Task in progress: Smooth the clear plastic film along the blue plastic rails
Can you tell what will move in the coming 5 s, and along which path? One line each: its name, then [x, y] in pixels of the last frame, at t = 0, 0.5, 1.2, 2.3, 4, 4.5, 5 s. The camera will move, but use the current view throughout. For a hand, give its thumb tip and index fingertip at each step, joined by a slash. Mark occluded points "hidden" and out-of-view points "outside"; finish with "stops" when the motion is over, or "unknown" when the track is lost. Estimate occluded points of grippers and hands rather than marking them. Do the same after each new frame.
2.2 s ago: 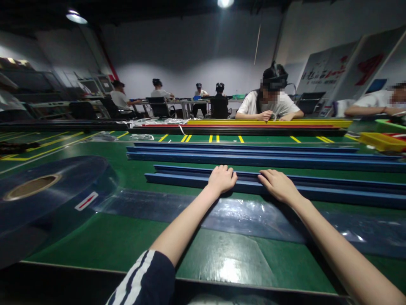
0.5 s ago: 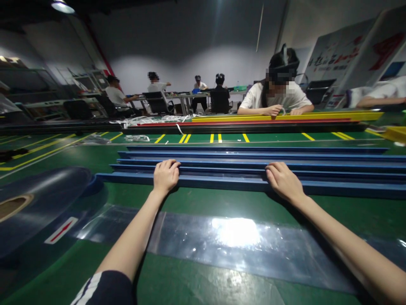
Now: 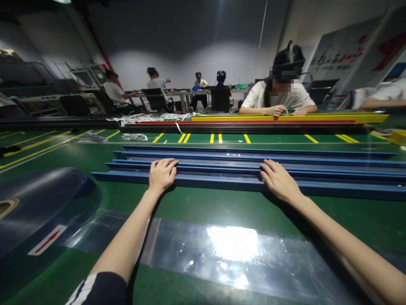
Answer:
blue plastic rail: [228, 180] [227, 179] [224, 175] [220, 174] [241, 172] [238, 172] [238, 175]
left hand: [176, 167]/[180, 162] [174, 165]/[178, 162] [172, 163]/[177, 160] [181, 173]/[179, 165] [200, 167]/[199, 158] [223, 170]/[220, 161] [221, 160]/[218, 154]
right hand: [262, 174]/[260, 165] [258, 171]/[257, 164] [253, 167]/[253, 164] [255, 171]/[255, 162] [372, 184]/outside outside [342, 163]/[333, 156]

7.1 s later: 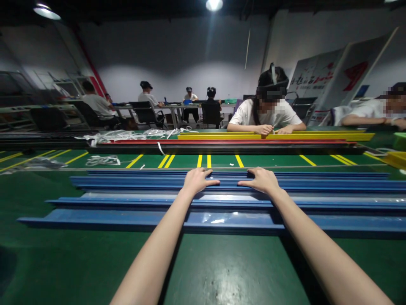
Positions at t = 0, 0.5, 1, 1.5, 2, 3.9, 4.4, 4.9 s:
blue plastic rail: [227, 180] [232, 175] [238, 183] [240, 223] [240, 231] hidden hidden outside
left hand: [219, 182]/[212, 172] [216, 180]/[211, 163] [217, 187]/[211, 163] [216, 223]/[207, 193] [214, 226]/[205, 196] outside/[280, 302] outside/[275, 303] outside/[245, 262]
right hand: [238, 182]/[247, 174] [242, 180]/[250, 168] [252, 188]/[261, 169] [256, 226]/[270, 204] [254, 231]/[269, 208] unknown

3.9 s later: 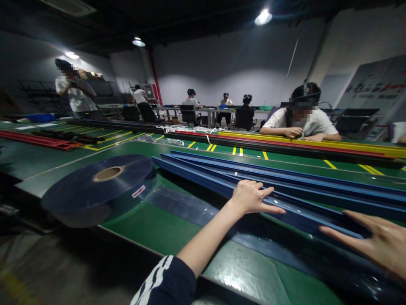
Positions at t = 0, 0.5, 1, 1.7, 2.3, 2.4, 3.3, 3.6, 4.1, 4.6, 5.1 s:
blue plastic rail: [291, 212] [290, 214] [278, 205] [245, 183] [238, 185] [239, 184] [235, 183] [234, 181] [223, 177] [223, 177] [213, 176]
left hand: [284, 216]/[273, 189] [283, 218]/[271, 193] [267, 205]/[260, 185] [233, 185]/[230, 171] [225, 181]/[224, 172] [224, 181]/[223, 172] [209, 176]/[210, 167] [216, 175]/[214, 168] [270, 184]/[268, 179] [267, 183]/[263, 183] [233, 176]/[234, 175]

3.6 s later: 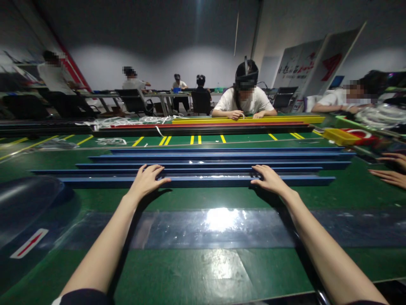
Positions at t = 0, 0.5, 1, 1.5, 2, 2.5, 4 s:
blue plastic rail: [193, 178] [176, 179] [175, 179] [163, 181] stops
clear plastic film strip: [219, 229] [219, 229] [219, 229] [219, 229] [219, 229] [226, 225] [227, 209]
left hand: [169, 177]/[167, 168] [227, 173]/[226, 167] [225, 172]/[222, 172] [190, 173]/[192, 170] [200, 174]/[202, 171] [224, 201]/[218, 202] [210, 204]/[205, 202]
right hand: [250, 181]/[250, 168] [229, 184]/[231, 169] [261, 175]/[259, 168] [259, 175]/[257, 170] [256, 178]/[254, 169] [250, 203]/[256, 203] [259, 203]/[259, 206]

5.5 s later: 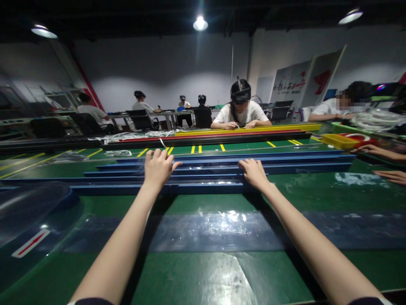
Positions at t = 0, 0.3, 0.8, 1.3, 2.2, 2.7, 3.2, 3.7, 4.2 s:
clear plastic film strip: [206, 174] [207, 178] [213, 182] [220, 183] [223, 183] [222, 182] [223, 180] stops
left hand: [182, 163]/[175, 162] [180, 172]/[176, 160] [221, 184]/[219, 177] [211, 182]/[212, 177] [216, 185]/[213, 186] [222, 192]/[224, 183] [216, 184]/[213, 186] [222, 190]/[224, 183] [219, 187]/[220, 182]
right hand: [247, 170]/[240, 169] [244, 171]/[242, 173] [233, 170]/[233, 171] [246, 176]/[248, 181] [249, 180]/[252, 182] [238, 191]/[235, 185] [250, 179]/[254, 185] [241, 187]/[241, 186] [244, 184]/[247, 186]

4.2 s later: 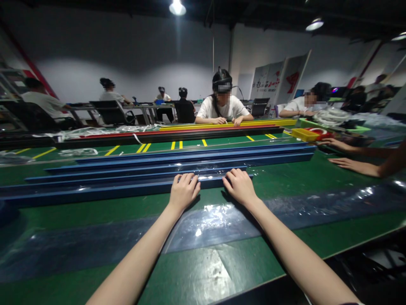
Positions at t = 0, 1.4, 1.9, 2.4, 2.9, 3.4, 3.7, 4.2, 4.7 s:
left hand: [199, 183]/[200, 178] [201, 185]/[202, 178] [201, 185]/[202, 178] [200, 184]/[200, 179] [197, 181]/[194, 181] [216, 181]/[213, 178] [217, 183]/[217, 177] [214, 181]/[214, 177] [214, 180]/[212, 177]
right hand: [224, 178]/[227, 180] [219, 182]/[220, 180] [223, 180]/[226, 180] [226, 180]/[226, 177] [245, 175]/[246, 177] [248, 177]/[245, 176] stops

